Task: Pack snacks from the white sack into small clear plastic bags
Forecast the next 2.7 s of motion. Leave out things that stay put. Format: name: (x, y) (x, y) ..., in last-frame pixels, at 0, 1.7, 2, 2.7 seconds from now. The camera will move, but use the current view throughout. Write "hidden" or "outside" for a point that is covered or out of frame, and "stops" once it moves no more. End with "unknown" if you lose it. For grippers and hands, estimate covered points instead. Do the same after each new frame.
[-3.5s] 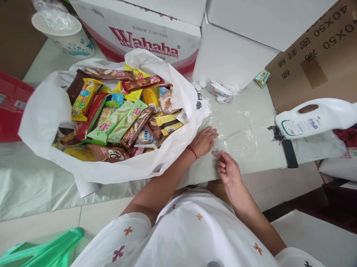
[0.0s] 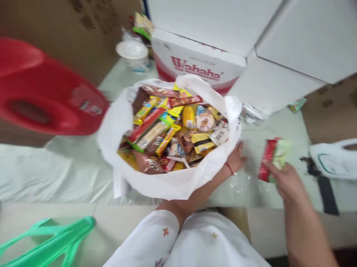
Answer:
light green snack bar: hidden hidden (297, 98) (261, 164)

